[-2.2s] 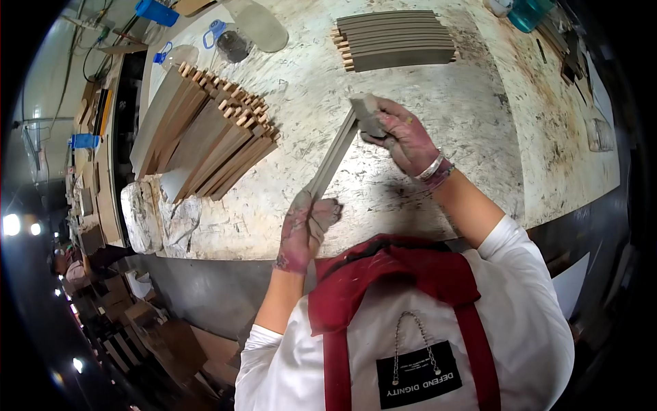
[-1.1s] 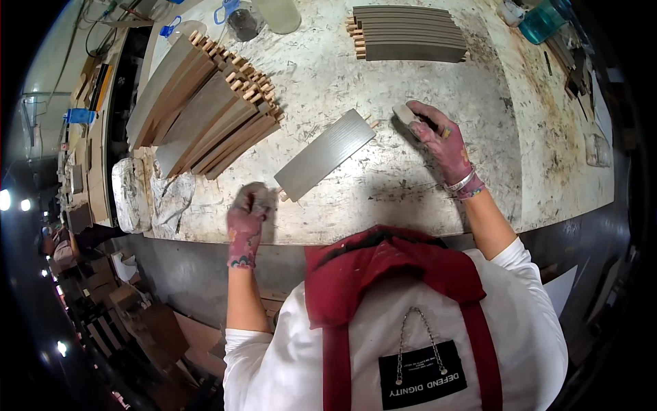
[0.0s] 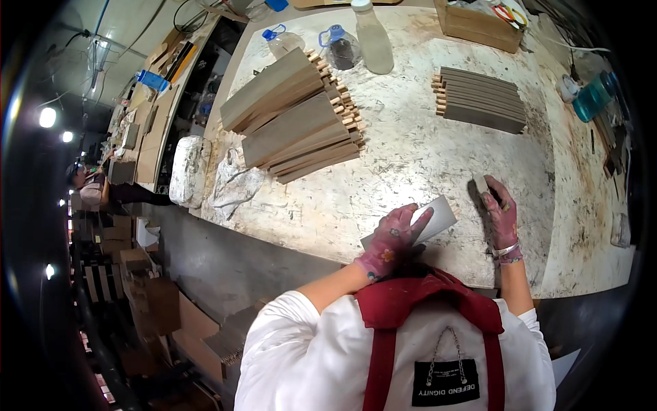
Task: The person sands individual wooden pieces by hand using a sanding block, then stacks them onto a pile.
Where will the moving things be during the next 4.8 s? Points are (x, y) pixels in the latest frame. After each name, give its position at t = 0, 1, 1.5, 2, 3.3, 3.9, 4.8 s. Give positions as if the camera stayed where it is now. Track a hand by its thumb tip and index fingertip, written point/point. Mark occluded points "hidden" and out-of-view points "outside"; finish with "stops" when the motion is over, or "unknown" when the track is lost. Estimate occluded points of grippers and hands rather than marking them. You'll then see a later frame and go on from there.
small grey sanding block: (479, 188) (517, 187) (515, 140) (519, 183) (424, 220) (488, 206) (411, 164)
grey wooden slat with dowels: (483, 120) (483, 120) (480, 125) (448, 184) (446, 197) (445, 195) (434, 200)
left hand: (415, 239)/(427, 208) (434, 127)/(424, 98) (440, 130)/(433, 109) (402, 180)/(401, 170) (426, 184)/(443, 172) (438, 190)/(449, 173) (460, 220)/(462, 196)
right hand: (484, 195)/(486, 179) (526, 191)/(522, 181) (523, 143)/(516, 135) (532, 187)/(527, 177) (431, 224)/(421, 215) (493, 218)/(492, 200) (422, 165)/(414, 148)

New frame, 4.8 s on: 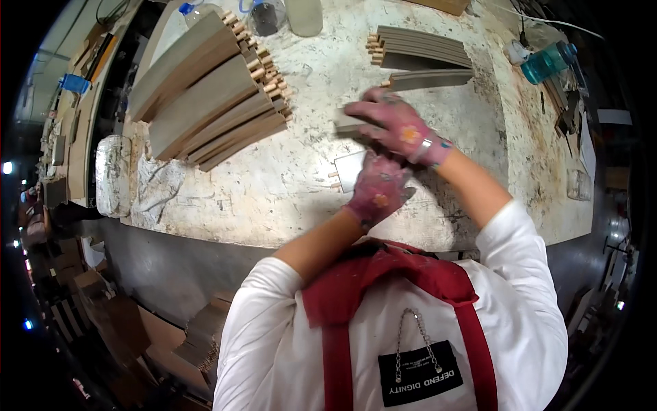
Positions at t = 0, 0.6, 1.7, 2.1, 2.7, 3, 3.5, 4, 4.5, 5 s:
small grey sanding block: (351, 129) (438, 128) (340, 128) (445, 126) (449, 148) (450, 158) (477, 169) (451, 127) (357, 167) (482, 152)
grey wooden slat with dowels: (380, 167) (369, 143) (364, 166) (381, 147) (233, 107) hidden hidden hidden hidden hidden
grey wooden slat with dowels: (431, 80) (431, 80) (431, 80) (431, 80) (431, 80) (431, 80) (414, 126) (410, 135) stops
left hand: (410, 186)/(410, 161) (374, 169)/(374, 127) (405, 199)/(404, 177) (378, 156)/(378, 133) (244, 140)/(224, 94) (294, 109)/(295, 68) (387, 121)/(380, 106) (392, 152)/(407, 127) (391, 127)/(407, 118) (398, 134)/(414, 117)
right hand: (364, 130)/(354, 112) (440, 134)/(441, 120) (349, 141)/(341, 127) (450, 137)/(447, 116) (463, 154)/(455, 136) (465, 161)/(458, 144) (486, 170)/(481, 158) (450, 135)/(457, 125) (372, 175)/(363, 164) (482, 159)/(488, 142)

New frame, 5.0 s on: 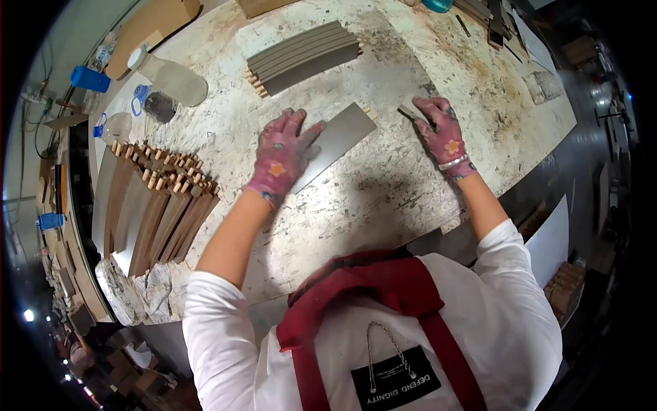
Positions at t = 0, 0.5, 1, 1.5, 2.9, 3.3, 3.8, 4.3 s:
small grey sanding block: (411, 116) (295, 203) (283, 175) (398, 90) (314, 116) (322, 140) (239, 214) (275, 194)
grey wooden slat with dowels: (328, 146) (340, 154) (339, 159) (333, 183) (284, 167) (286, 170) (298, 174) (287, 194)
left hand: (318, 148)/(323, 123) (376, 191)/(370, 166) (383, 201)/(372, 167) (300, 168)/(297, 146) (292, 185)/(274, 157) (295, 188)/(283, 161) (336, 198)/(330, 176) (338, 202)/(337, 181)
right hand: (415, 123)/(412, 102) (316, 198)/(296, 195) (299, 172)/(281, 165) (405, 94)/(400, 81) (321, 124)/(321, 106) (324, 151)/(324, 132) (254, 224)/(241, 204) (293, 193)/(275, 185)

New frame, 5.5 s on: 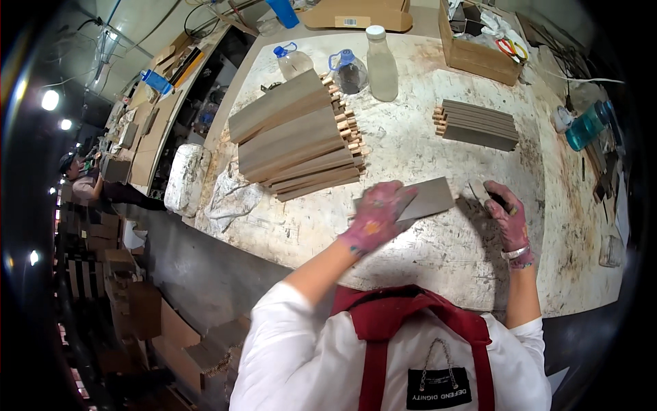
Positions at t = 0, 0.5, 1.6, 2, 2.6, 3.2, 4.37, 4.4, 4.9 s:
small grey sanding block: (478, 193) (489, 212) (523, 200) (521, 217) (508, 246) (487, 228) (484, 249) (483, 255) (403, 246)
grey wooden slat with dowels: hidden hidden (483, 164) (476, 187) (449, 248) (450, 245) stops
small stack of grey wooden slats: hidden hidden (480, 148) (484, 162) (454, 161) stops
left hand: (407, 218)/(409, 183) (368, 143)/(375, 113) (467, 174)/(467, 138) (462, 202)/(479, 169) (442, 270)/(457, 237) (446, 261)/(462, 236) (437, 261)/(456, 242) (437, 261)/(456, 242) (436, 281)/(447, 273)
right hand: (487, 204)/(487, 188) (495, 221)/(494, 207) (534, 207)/(529, 199) (532, 224)/(528, 214) (513, 253)/(513, 242) (485, 240)/(495, 228) (482, 256)/(491, 242) (482, 263)/(490, 248) (419, 255)/(410, 240)

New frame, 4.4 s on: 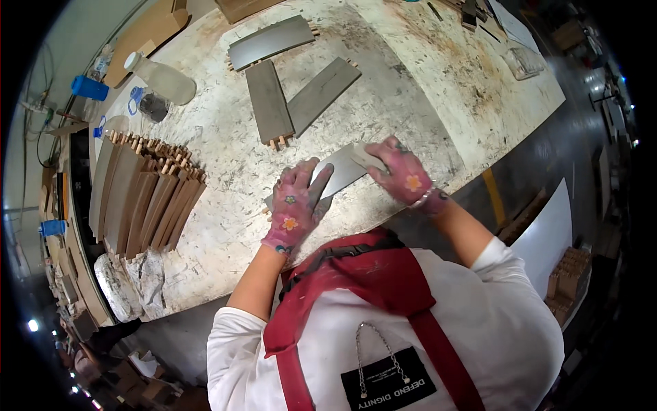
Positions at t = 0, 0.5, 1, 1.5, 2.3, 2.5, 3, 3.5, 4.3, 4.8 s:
small grey sanding block: (365, 157) (274, 212) (265, 195) (388, 121) (335, 130) (367, 164) (309, 179) (308, 161) (260, 182) (261, 161)
grey wooden slat with dowels: (322, 178) (329, 173) (323, 181) (317, 180) (304, 162) (304, 160) (301, 166) (296, 192) (303, 191) (299, 183)
left hand: (326, 197)/(328, 167) (347, 212)/(353, 196) (339, 208)/(343, 192) (307, 211)/(295, 175) (300, 190)/(295, 158) (295, 185)/(291, 160) (284, 176)/(294, 152) (321, 204)/(326, 181) (345, 207)/(333, 178) (316, 194)/(303, 171)
right hand: (371, 165)/(370, 145) (294, 209)/(275, 203) (277, 198)/(265, 189) (394, 127)/(389, 112) (342, 142)/(342, 124) (368, 175)/(363, 155) (320, 185)/(305, 178) (324, 173)/(306, 156) (275, 187)/(258, 177) (278, 166)/(263, 153)

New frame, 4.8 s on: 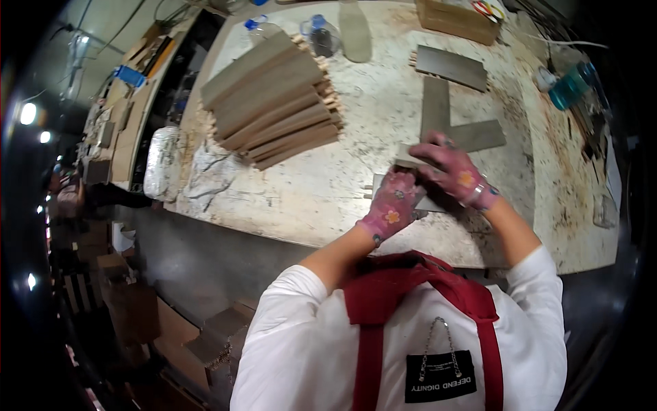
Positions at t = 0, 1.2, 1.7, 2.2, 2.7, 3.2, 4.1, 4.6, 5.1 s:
small grey sanding block: (409, 157) (472, 163) (476, 168) (375, 71) (317, 51) (321, 48) (345, 41) (479, 115) (490, 172)
grey wooden slat with dowels: (413, 194) (368, 213) (211, 101) (247, 102) (251, 106) (252, 104) (250, 103) (262, 93) (262, 93)
left hand: (420, 212)/(422, 187) (363, 210)/(377, 191) (215, 120)/(195, 91) (229, 126)/(234, 101) (255, 136)/(254, 85) (251, 138)/(256, 83) (273, 125)/(256, 81) (395, 143)/(383, 98) (430, 140)/(413, 99)
right hand: (420, 171)/(414, 153) (481, 173)/(477, 156) (484, 175)/(480, 160) (387, 74)/(381, 66) (328, 61)/(321, 45) (337, 55)/(327, 42) (362, 52)/(354, 36) (488, 121)/(484, 110) (501, 175)/(497, 164)

